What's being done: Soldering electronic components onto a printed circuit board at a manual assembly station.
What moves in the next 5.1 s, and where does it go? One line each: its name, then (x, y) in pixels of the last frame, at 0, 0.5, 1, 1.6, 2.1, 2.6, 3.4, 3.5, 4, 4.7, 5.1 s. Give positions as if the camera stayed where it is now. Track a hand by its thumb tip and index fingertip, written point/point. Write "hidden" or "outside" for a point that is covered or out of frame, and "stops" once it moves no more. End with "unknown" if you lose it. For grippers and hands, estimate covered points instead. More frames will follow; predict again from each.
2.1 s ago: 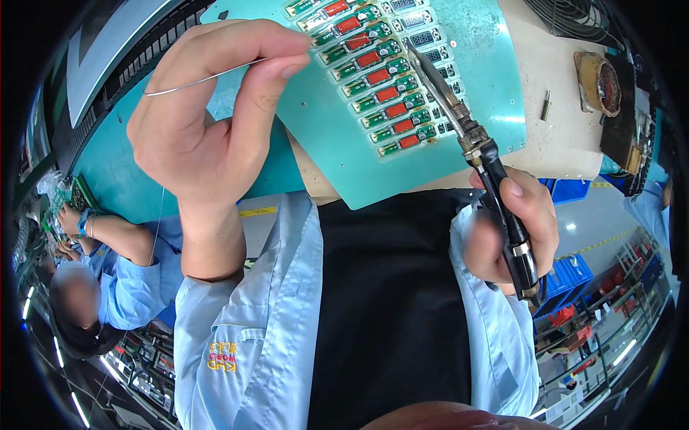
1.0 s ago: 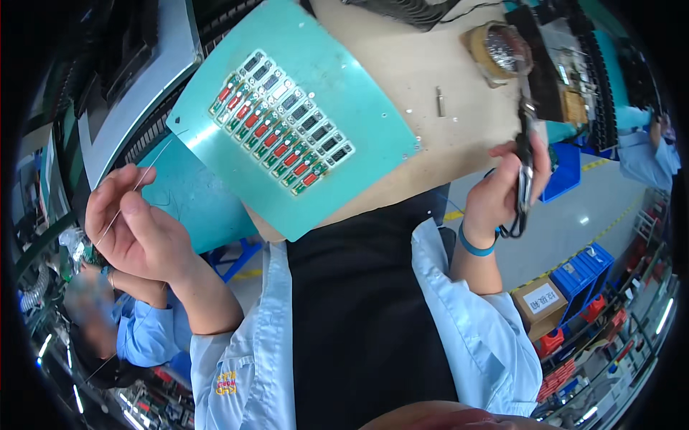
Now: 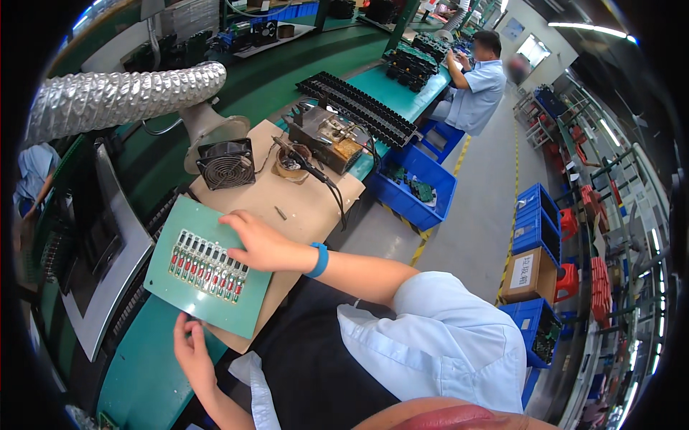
thin silver solder wire: hidden hidden (229, 349) (165, 348) (169, 347) (197, 330) (197, 314) (195, 315) (194, 319) (181, 329) hidden
green fixture with orange hinged lid: (211, 267) (179, 285) (212, 302) (206, 283) (202, 281) (200, 282) (196, 277) (193, 277) (191, 280) (194, 278) (197, 282)
green circuit board panel: (207, 269) (184, 289) hidden hidden hidden hidden hidden hidden hidden hidden hidden
left hand: (195, 326)/(188, 316) (189, 332)/(175, 322) (236, 324)/(231, 311) (198, 339)/(173, 329) (202, 336)/(178, 330) (221, 339)/(206, 332) (222, 321)/(207, 322) (221, 321)/(207, 323) (220, 321)/(206, 324) (210, 326)/(184, 319) (212, 335)/(186, 322)
right hand: (235, 243)/(226, 218) (220, 248)/(209, 210) (271, 226)/(245, 219) (249, 230)/(231, 212) (241, 234)/(230, 215) (264, 281)/(258, 272) (259, 264)/(254, 257) (256, 263)/(251, 257) (256, 272)/(249, 269) (255, 266)/(240, 239) (256, 261)/(244, 237)

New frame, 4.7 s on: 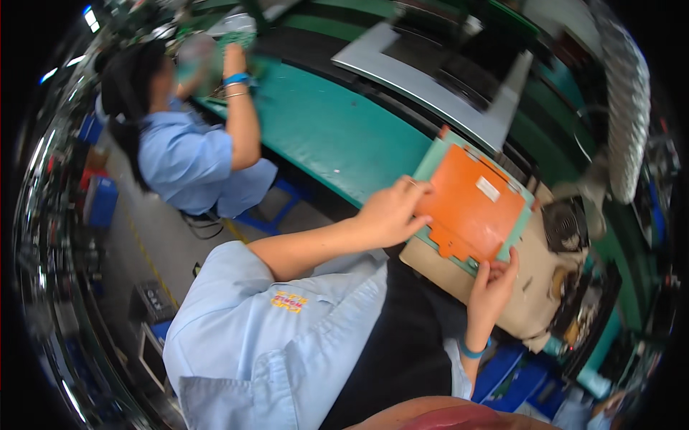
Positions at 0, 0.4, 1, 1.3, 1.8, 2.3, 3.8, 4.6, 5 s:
thin silver solder wire: (415, 184) hidden hidden hidden hidden hidden (324, 212) hidden hidden
green circuit board panel: hidden hidden (472, 207) (472, 207) (472, 207) (472, 207) (469, 194) (494, 241) (497, 255)
left hand: (422, 218)/(426, 188) (417, 224)/(425, 192) (471, 122)/(487, 117) (489, 86)/(493, 82) (497, 87)/(498, 83) (483, 112)/(494, 96) (419, 198)/(428, 174) (420, 176)/(432, 157) (487, 216)/(490, 215)
right hand: (484, 266)/(507, 249) (490, 268)/(508, 252) (537, 234)/(556, 210) (501, 250)/(519, 229) (492, 260)/(511, 239) (493, 263)/(516, 240) (495, 224)/(494, 193) (505, 266)/(510, 255) (500, 288)/(503, 285)

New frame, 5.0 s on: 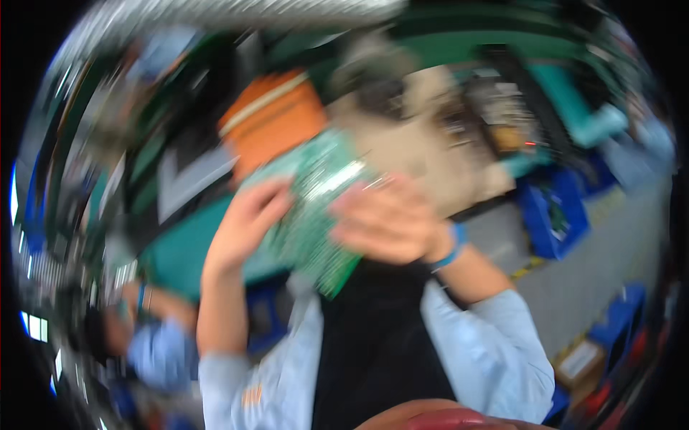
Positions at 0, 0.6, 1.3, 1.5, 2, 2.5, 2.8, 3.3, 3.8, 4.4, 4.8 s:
thin silver solder wire: hidden hidden hidden (157, 225) (138, 180) (182, 216) hidden hidden hidden hidden hidden
green circuit board panel: (323, 210) (296, 184) (249, 173) (216, 170) (197, 135) (202, 74) (209, 60) hidden hidden hidden hidden
left hand: (284, 201)/(294, 192) (249, 187)/(251, 178) (217, 199)/(214, 182) (188, 200)/(186, 186) (170, 165)/(169, 154) (172, 87)/(171, 83) (184, 64)/(182, 64) (200, 49)/(183, 40) (182, 75)/(173, 78) (217, 47)/(218, 49) (140, 118)/(147, 114)
right hand: (351, 225)/(339, 226) (382, 200)/(377, 184) (361, 233)/(350, 227) (364, 221)/(353, 214) (379, 213)/(370, 206) (386, 207)/(378, 199) (386, 209)/(378, 199) (388, 215)/(379, 202) (390, 216)/(380, 203) (392, 217)/(380, 206) (395, 207)/(383, 199)

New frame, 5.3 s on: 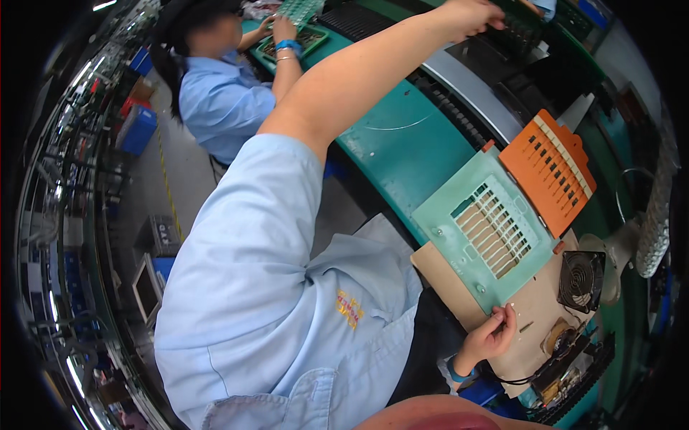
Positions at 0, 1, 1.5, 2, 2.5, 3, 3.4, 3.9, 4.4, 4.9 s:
thin silver solder wire: (415, 123) hidden hidden (406, 19) (423, 48) (418, 60) (415, 68) (413, 75) (389, 92) (384, 89)
green circuit board panel: (517, 30) (517, 30) (507, 22) (509, 42) (496, 63) (504, 35) (504, 30) (498, 18) stops
left hand: (485, 11)/(488, 22) (481, 16)/(481, 17) (480, 3)/(480, 5) (458, 24)/(470, 27) (465, 48)/(476, 51) (487, 22)/(492, 24) (484, 34)/(487, 36) (418, 14)/(421, 11) (340, 15)/(356, 17) (319, 14)/(344, 14)

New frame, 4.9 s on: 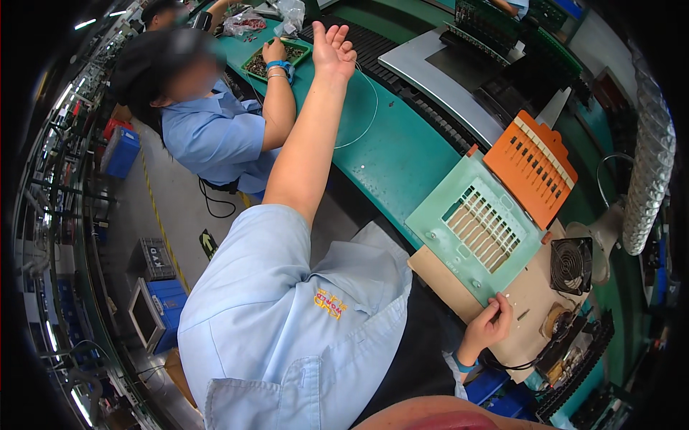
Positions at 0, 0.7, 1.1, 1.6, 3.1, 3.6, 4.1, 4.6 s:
thin silver solder wire: (376, 99) (377, 104) (386, 148) hidden hidden (374, 198) (400, 195) (410, 191)
green circuit board panel: hidden (346, 14) (394, 41) (479, 200) (479, 242) (486, 234) (491, 234) (496, 229)
left hand: (312, 26)/(336, 26) (339, 35)/(343, 33) (384, 79)/(390, 79) (431, 221)/(427, 224) (477, 178)/(465, 193) (480, 173)/(460, 186) (477, 178)/(465, 191) (476, 171)/(470, 185)
right hand: (495, 304)/(498, 295) (495, 304)/(497, 295) (493, 305)/(496, 296) (492, 307)/(494, 298) (504, 298)/(493, 294) (507, 294)/(499, 289) (511, 293)/(503, 290) (517, 292)/(510, 289)

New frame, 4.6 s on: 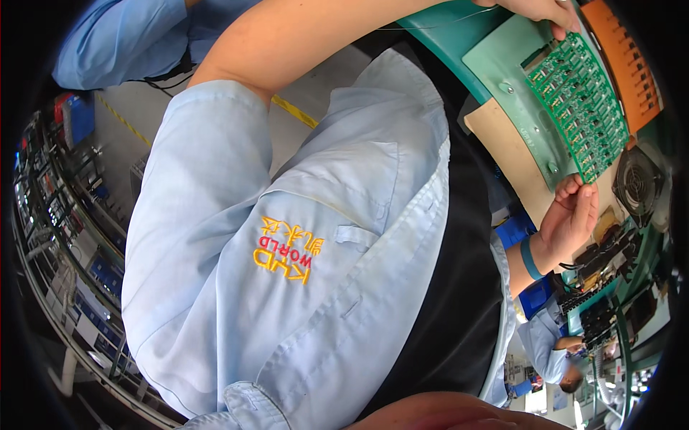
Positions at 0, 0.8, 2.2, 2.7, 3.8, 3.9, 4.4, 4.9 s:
thin silver solder wire: (463, 17) hidden (506, 4) (501, 1) hidden hidden hidden outside
green circuit board panel: (578, 103) (580, 99) (560, 94) (563, 92) (569, 97) stops
left hand: (575, 26)/(564, 39) (524, 5)/(530, 5) (515, 52)/(537, 42) (505, 43)/(530, 33) unknown
right hand: (586, 189)/(579, 182) (578, 181)/(570, 170) (554, 164)/(554, 174) (553, 162)/(557, 170) (556, 165)/(577, 152) (550, 168)/(572, 153) (545, 172)/(566, 157) (586, 201)/(596, 182)

